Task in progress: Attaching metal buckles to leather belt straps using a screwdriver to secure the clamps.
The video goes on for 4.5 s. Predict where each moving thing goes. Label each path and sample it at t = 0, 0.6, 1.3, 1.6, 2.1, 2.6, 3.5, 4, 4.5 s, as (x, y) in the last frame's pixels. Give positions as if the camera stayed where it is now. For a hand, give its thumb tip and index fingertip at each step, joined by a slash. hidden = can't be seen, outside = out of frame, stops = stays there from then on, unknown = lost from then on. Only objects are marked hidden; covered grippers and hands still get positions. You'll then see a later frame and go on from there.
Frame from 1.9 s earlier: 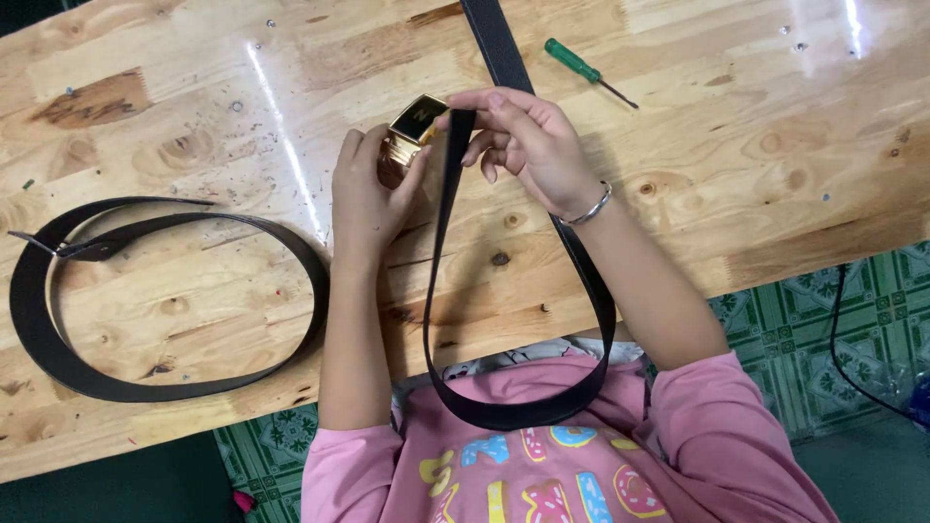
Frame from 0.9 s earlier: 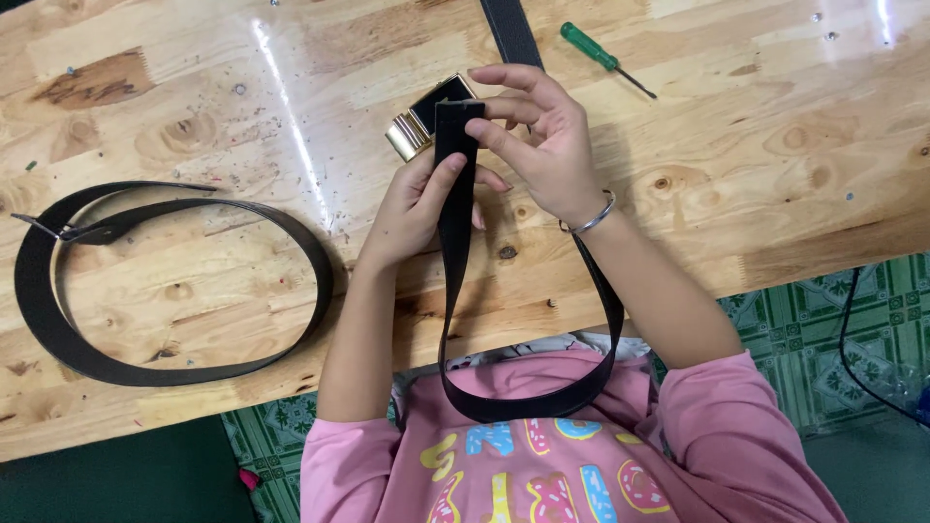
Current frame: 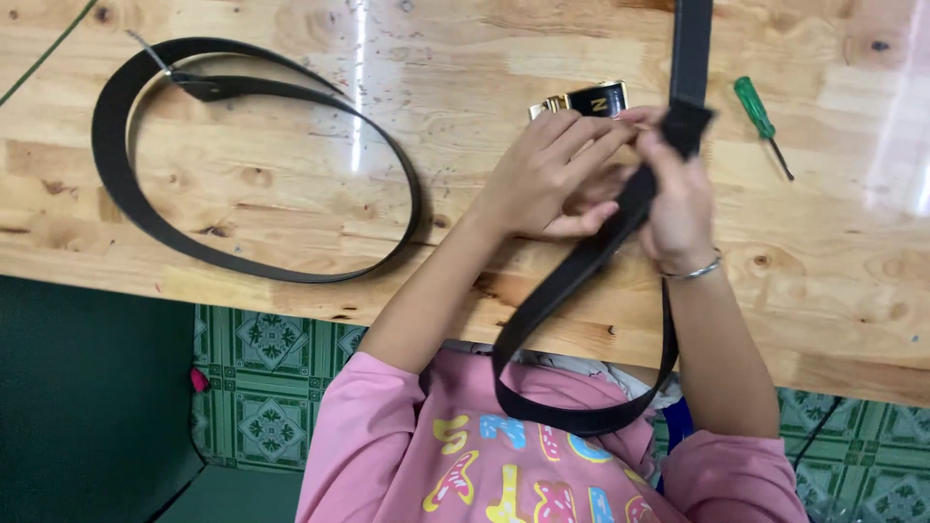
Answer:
gold and black belt buckle: (584, 102) (591, 66) (556, 81) (565, 103) (524, 79) (544, 79) (529, 81) (546, 85) (565, 93)
black leather strap with tapered tip: (651, 395) (658, 409) (675, 416) (676, 416) (667, 412) (668, 412) (671, 415) (670, 415) (686, 419)
left hand: (620, 210)/(628, 135) (581, 103)/(579, 66) (534, 82)/(565, 71) (553, 122)/(568, 79) (539, 70)/(518, 83) (560, 78)/(534, 84) (541, 66)/(522, 82) (530, 85)/(564, 62) (551, 110)/(572, 87)
right hand: (650, 130)/(637, 113) (714, 105)/(658, 93) (640, 161)/(636, 115) (618, 167)/(633, 131) (605, 165)/(608, 144) (613, 148)/(602, 143) (619, 160)/(608, 146) (574, 202)/(564, 149) (621, 197)/(594, 137)

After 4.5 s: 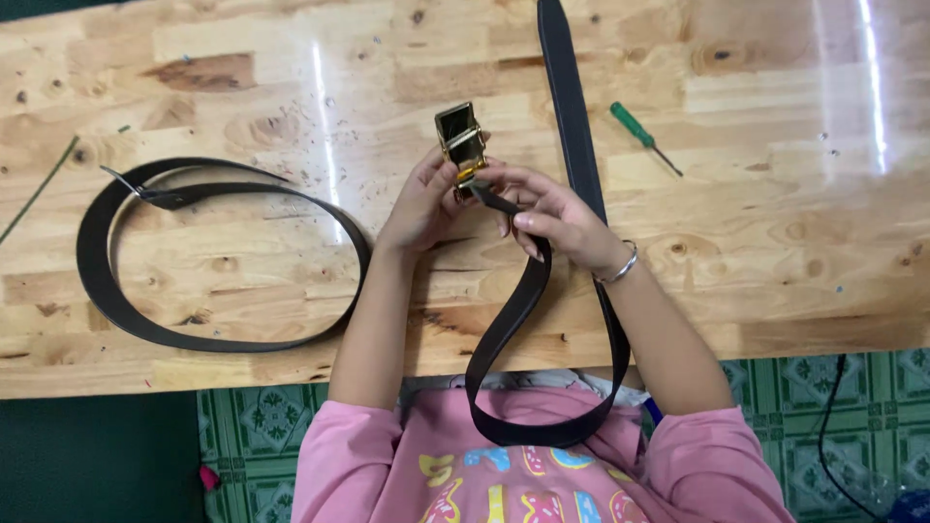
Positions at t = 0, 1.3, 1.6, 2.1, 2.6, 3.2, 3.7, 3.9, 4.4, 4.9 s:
gold and black belt buckle: (462, 142) (433, 140) (430, 142) (447, 140) (394, 155) (445, 199) (436, 188) (431, 185) (313, 287) (377, 264)
black leather strap with tapered tip: (613, 397) (612, 392) (611, 393) (612, 397) (624, 399) (628, 404) (626, 404) (624, 403) (668, 505) (622, 477)
left hand: (454, 158)/(471, 136) (434, 140)/(444, 128) (439, 147)/(442, 126) (480, 159)/(453, 113) (437, 173)/(377, 111) (482, 229)/(440, 163) (463, 211)/(417, 150) (460, 225)/(427, 163) (304, 398)/(327, 209) (339, 326)/(386, 185)
right hand: (515, 217)/(486, 173) (494, 209)/(500, 170) (492, 211)/(496, 171) (513, 190)/(511, 158) (480, 262)/(473, 205) (491, 254)/(496, 196) (485, 244)/(488, 189) (485, 240)/(487, 185) (500, 350)/(636, 209) (497, 339)/(653, 265)

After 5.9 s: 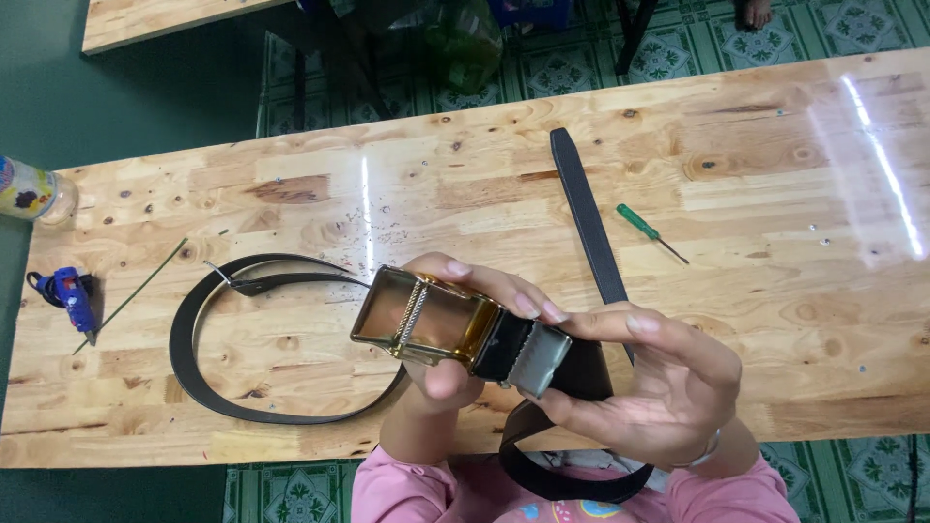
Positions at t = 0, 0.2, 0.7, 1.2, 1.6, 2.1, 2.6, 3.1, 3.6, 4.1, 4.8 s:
gold and black belt buckle: (453, 328) (452, 323) (467, 316) (467, 323) (475, 325) (485, 326) (464, 340) (451, 346) (430, 382) (440, 393) (477, 373)
black leather strap with tapered tip: (636, 481) (633, 477) (642, 475) (648, 479) (641, 478) (642, 480) (634, 477) (621, 472) (612, 482) (611, 479) (619, 478)
left hand: (446, 381)/(461, 277) (443, 379)/(459, 275) (522, 424)/(471, 266) (519, 400)/(476, 277) (523, 400)/(482, 275) (527, 392)/(492, 285) (509, 402)/(476, 295) (477, 394)/(461, 300) (390, 367)/(458, 362) (532, 464)/(480, 366) (500, 381)/(456, 367)
right hand: (540, 392)/(651, 330) (539, 389)/(644, 325) (549, 399)/(605, 356) (547, 400)/(603, 363) (556, 397)/(625, 362) (565, 402)/(604, 367) (556, 394)/(572, 359) (554, 399)/(551, 370) (534, 434)/(513, 427) (528, 412)/(529, 414) (539, 408)/(573, 300)

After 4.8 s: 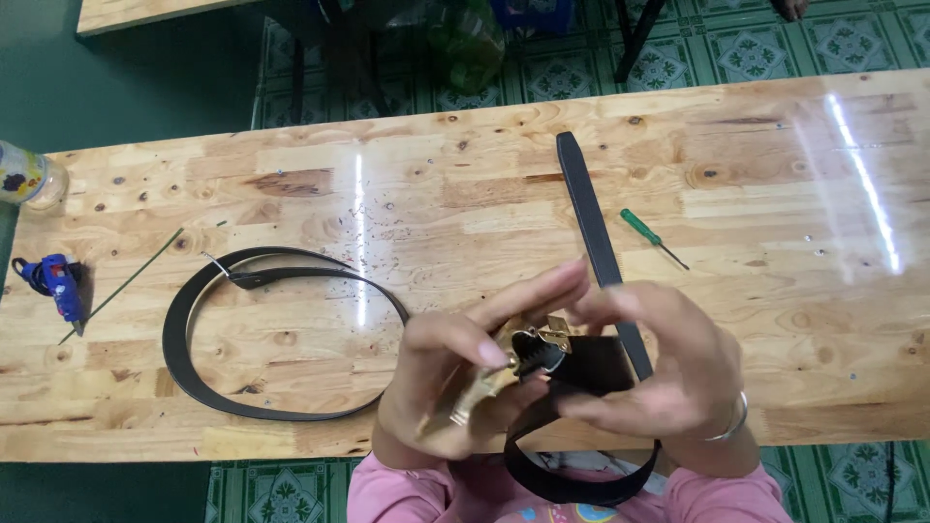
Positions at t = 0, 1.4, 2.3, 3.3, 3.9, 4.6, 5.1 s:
gold and black belt buckle: (501, 370) (511, 300) (528, 345) (641, 283) (624, 300) (676, 309) (679, 352)
black leather strap with tapered tip: (638, 478) (663, 484) (661, 475) (690, 465) (703, 453) (707, 469) (720, 464)
left hand: (529, 379)/(493, 363) (503, 298)/(546, 255) (510, 369)/(538, 291) (600, 402)/(600, 372) (596, 408)/(622, 385) (604, 389)/(608, 362) (624, 395)/(640, 352)
right hand: (557, 408)/(592, 301) (536, 355)/(531, 276) (536, 365)/(533, 307) (637, 293)/(677, 256) (658, 286)/(633, 191) (684, 321)/(749, 238) (716, 346)/(783, 368)

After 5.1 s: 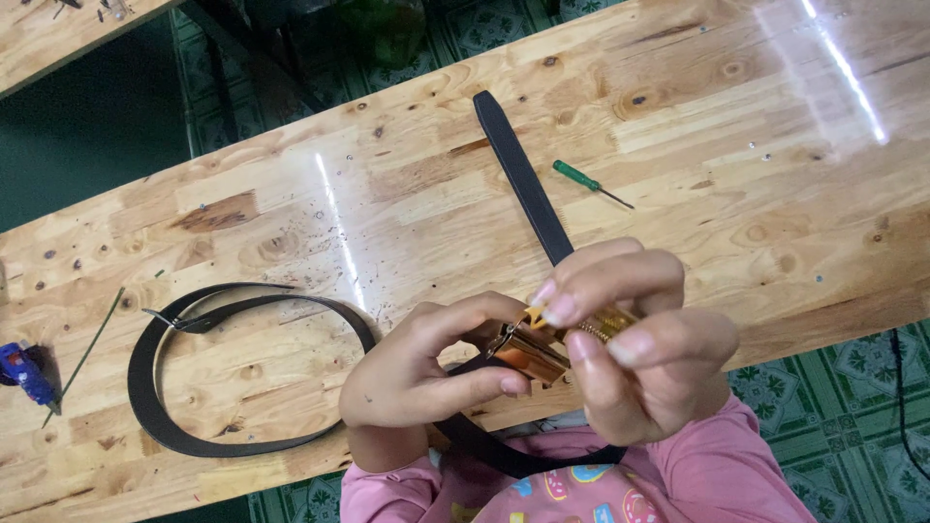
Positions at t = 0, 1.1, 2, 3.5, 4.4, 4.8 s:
gold and black belt buckle: (559, 337) (554, 312) (533, 331) (503, 284) (503, 281) (463, 338)
left hand: (524, 389)/(538, 337) (508, 379)/(519, 355) (443, 352)/(493, 382) (510, 360)/(493, 316) (501, 348)/(504, 308) (429, 342)/(436, 254)
right hand: (587, 327)/(636, 349) (574, 299)/(604, 243) (556, 377)/(542, 255) (494, 346)/(518, 357) (549, 330)/(620, 217) (558, 391)/(505, 363)

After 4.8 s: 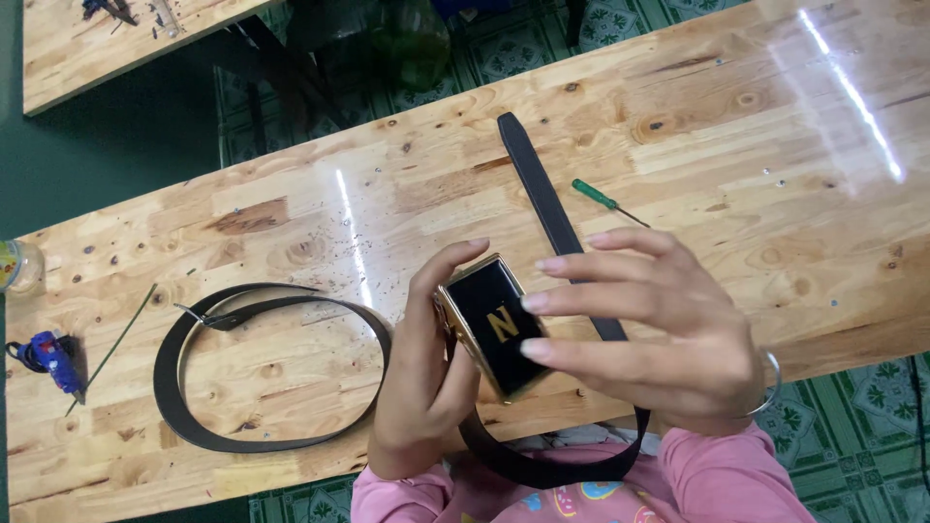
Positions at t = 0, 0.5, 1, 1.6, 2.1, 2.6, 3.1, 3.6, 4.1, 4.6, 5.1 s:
gold and black belt buckle: (494, 325) (506, 295) (547, 337) (542, 318) (587, 318) (600, 360) (562, 311) (556, 287) (390, 243) (442, 213) (512, 160)
black leather strap with tapered tip: (631, 455) (624, 459) (614, 448) (612, 440) (618, 439) (640, 438) (642, 440) (632, 435) (634, 443) (618, 447) (649, 428)
green-handled screwdriver: (606, 200) (606, 200) (606, 200) (606, 200) (606, 200) (606, 200) (606, 200) (606, 200) (606, 200) (588, 193) (606, 181)
left hand: (459, 332)/(470, 250) (539, 342)/(493, 251) (556, 360)/(532, 285) (559, 352)/(527, 278) (558, 365)/(526, 289) (574, 400)/(563, 351) (544, 359)/(523, 293) (508, 330)/(474, 260) (365, 265)/(370, 203) (439, 228)/(442, 174) (504, 154)/(503, 124)
right hand: (584, 372)/(534, 347) (556, 366)/(572, 291) (567, 381)/(550, 317) (544, 361)/(543, 257) (584, 359)/(600, 262) (638, 316)/(598, 290) (626, 280)/(600, 240) (616, 288)/(600, 263) (633, 211)/(637, 188) (575, 194)/(583, 182) (601, 184)/(603, 172)

